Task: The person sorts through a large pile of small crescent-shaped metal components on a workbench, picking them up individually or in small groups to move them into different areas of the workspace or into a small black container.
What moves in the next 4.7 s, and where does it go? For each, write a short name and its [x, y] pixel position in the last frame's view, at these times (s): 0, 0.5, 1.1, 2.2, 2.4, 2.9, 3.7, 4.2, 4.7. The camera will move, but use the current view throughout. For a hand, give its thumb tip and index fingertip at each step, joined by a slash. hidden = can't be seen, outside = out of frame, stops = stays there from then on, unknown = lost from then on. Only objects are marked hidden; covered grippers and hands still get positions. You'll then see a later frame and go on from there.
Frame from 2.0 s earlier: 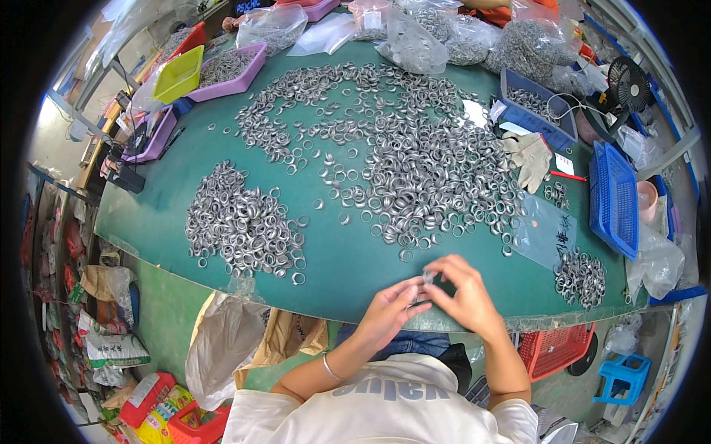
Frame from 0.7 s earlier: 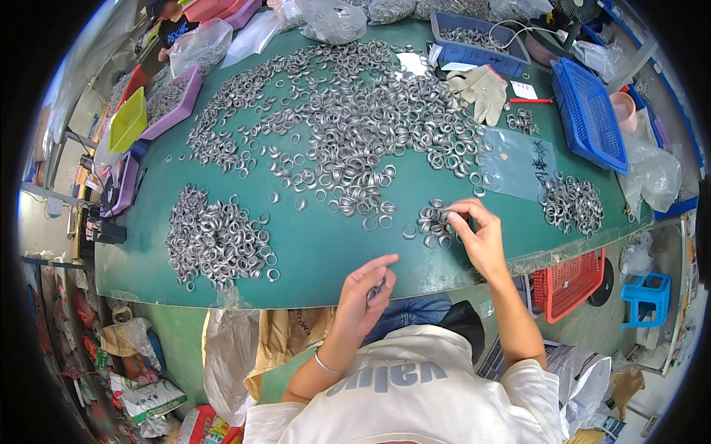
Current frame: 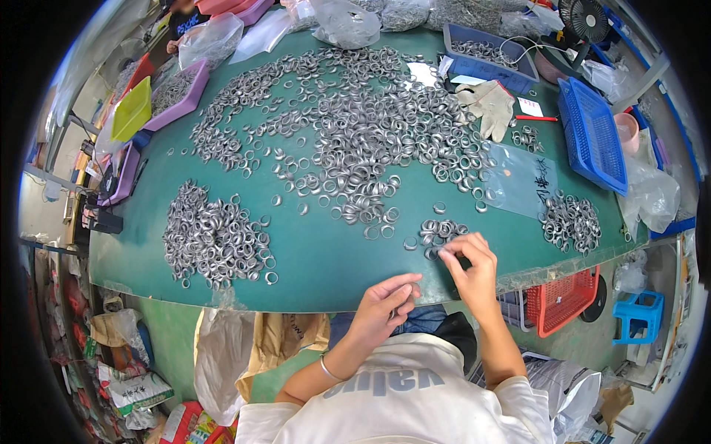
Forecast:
handful of silver metal rings: [394, 307] [403, 302] [409, 298] [410, 297] [405, 303] [406, 296] stops
left hand: [408, 283]/[421, 277] [413, 284]/[423, 281] [418, 281]/[431, 279] [415, 278]/[428, 277] [413, 277]/[428, 275] [408, 272]/[427, 278] [420, 283]/[436, 287] [412, 281]/[425, 278] [409, 268]/[428, 272]
right hand: [440, 258]/[444, 251] [464, 234]/[467, 227] [454, 265]/[457, 251] [465, 241]/[471, 238] [465, 239]/[470, 239] [453, 269]/[457, 259] [450, 235]/[451, 227] [449, 239]/[455, 230] [448, 250]/[446, 234]

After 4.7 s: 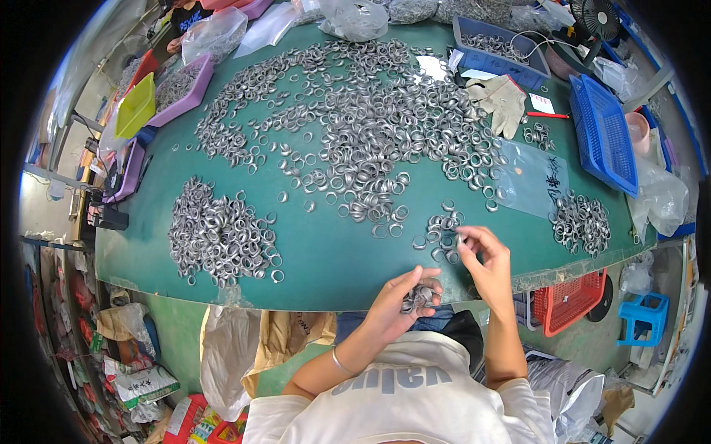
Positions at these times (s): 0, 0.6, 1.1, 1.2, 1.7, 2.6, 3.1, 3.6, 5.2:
handful of silver metal rings: [418, 297] [420, 295] [420, 294] [420, 295] [413, 297] [410, 291] [410, 286] [319, 267] [250, 248]
silver metal ring: hidden hidden hidden hidden hidden hidden hidden [440, 255] [456, 271]
left hand: [418, 268]/[437, 272] [425, 277]/[438, 277] [428, 275]/[436, 269] [429, 277]/[437, 271] [422, 273]/[434, 271] [415, 270]/[424, 263] [423, 275]/[428, 255] [328, 257]/[328, 244] [266, 246]/[255, 237]
right hand: [457, 250]/[456, 233] [455, 231]/[453, 220] [436, 272]/[438, 265] [446, 255]/[446, 248] [449, 224]/[450, 218] [442, 238]/[442, 231] [430, 269]/[429, 264] [445, 266]/[444, 261] [447, 285]/[451, 276]

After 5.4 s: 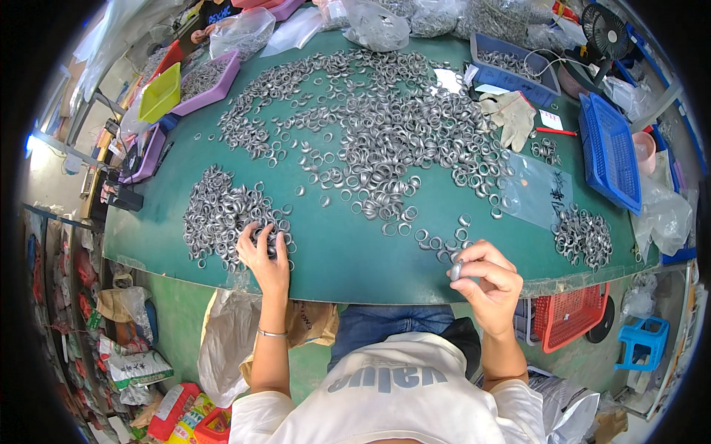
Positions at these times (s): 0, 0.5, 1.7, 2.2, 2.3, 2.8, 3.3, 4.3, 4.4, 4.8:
silver metal ring: [455, 271] [453, 273] [512, 186] [524, 74] hidden hidden hidden hidden hidden hidden
large pile of silver metal rings: [394, 143] [394, 143] [394, 143] [394, 143] [394, 143] [396, 144] [400, 165] [416, 185] [417, 185] [410, 187]
left hand: [279, 236]/[270, 227] [277, 236]/[271, 228] [271, 244]/[261, 230] [267, 250]/[249, 236] [265, 252]/[247, 238] [297, 221]/[283, 198] [395, 146]/[385, 125] [400, 215]/[400, 194] [396, 215]/[395, 194] [395, 210]/[392, 185]
right hand: [446, 283]/[453, 273] [445, 284]/[452, 274] [510, 182]/[508, 185] [521, 75]/[522, 71] [507, 70]/[509, 62] [400, 138]/[404, 109] [410, 192]/[410, 159] [425, 128]/[423, 119] [409, 117]/[408, 107] [410, 127]/[409, 119]

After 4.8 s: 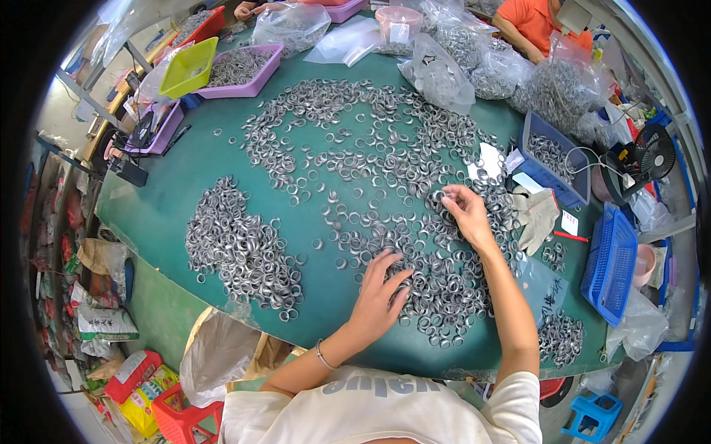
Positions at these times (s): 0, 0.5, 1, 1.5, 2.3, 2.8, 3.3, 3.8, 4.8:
few silver metal rings: [440, 196] [427, 277] [426, 316] [429, 334] [416, 341] [425, 335] [429, 330] [437, 327] hidden
left hand: [405, 290]/[410, 269] [422, 287]/[426, 264] [421, 320]/[426, 303] [422, 337]/[428, 327] [407, 337]/[413, 325] [418, 343]/[429, 322] [420, 332]/[430, 320] [420, 330]/[431, 317] [387, 301]/[408, 287]
right hand: [440, 203]/[441, 192] [435, 284]/[431, 265] [428, 324]/[434, 313] [435, 336]/[437, 331] [420, 350]/[425, 344] [445, 329]/[435, 324] [445, 325]/[428, 326] [458, 323]/[447, 326] [444, 312]/[453, 279]

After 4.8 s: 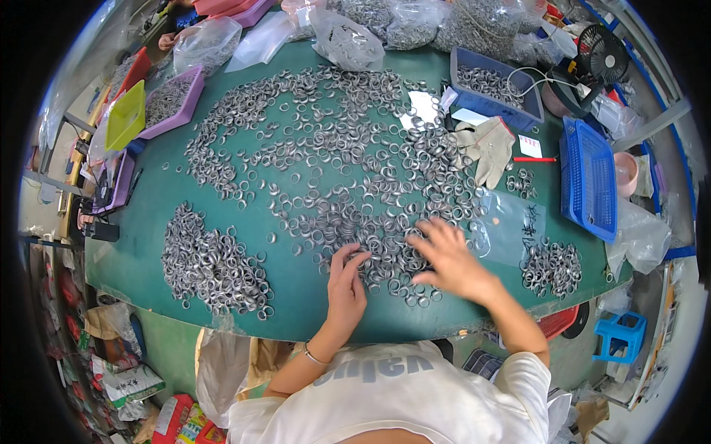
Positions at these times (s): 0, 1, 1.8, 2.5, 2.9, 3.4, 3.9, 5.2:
left hand: [353, 274]/[368, 254] [368, 301]/[376, 286] [389, 314]/[395, 303] [388, 309]/[400, 298] [389, 306]/[403, 303] [396, 309]/[407, 303] [395, 320]/[407, 315] [387, 308]/[398, 297]
right hand: [416, 270]/[414, 234] [440, 275]/[444, 262] [424, 286]/[424, 283] [411, 292]/[413, 288] [406, 320]/[405, 313] [423, 302]/[419, 301] [436, 275]/[432, 271] [451, 223]/[448, 211]

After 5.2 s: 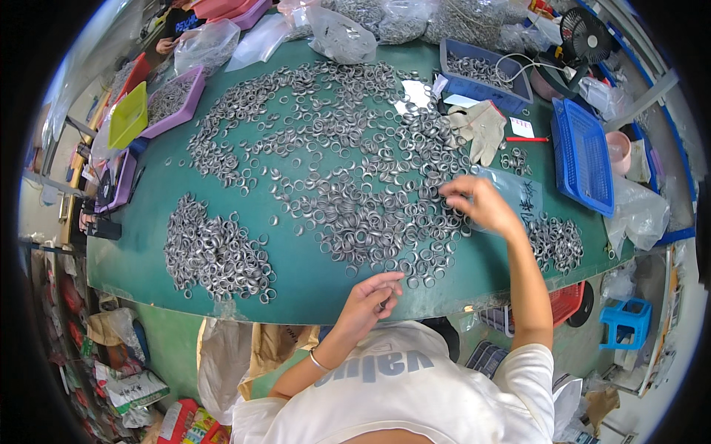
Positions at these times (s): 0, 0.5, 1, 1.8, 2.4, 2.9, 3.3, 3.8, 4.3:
handful of silver metal rings: [384, 297] [391, 300] [393, 292] [399, 294] [398, 293] [402, 283] [394, 297] [397, 291] [397, 283]
left hand: [392, 285]/[403, 275] [398, 280]/[410, 273] [397, 274]/[408, 272] [403, 281]/[411, 279] [405, 279]/[414, 275] [411, 283]/[416, 270] [402, 284]/[410, 276] [404, 280]/[410, 274] [413, 284]/[414, 267]
right hand: [452, 199]/[449, 188] [438, 254]/[432, 258] [442, 238]/[442, 229] [452, 230]/[454, 226] [430, 251]/[435, 249] [428, 267]/[427, 268] [432, 241]/[438, 241] [429, 266]/[428, 259] [419, 276]/[418, 271]

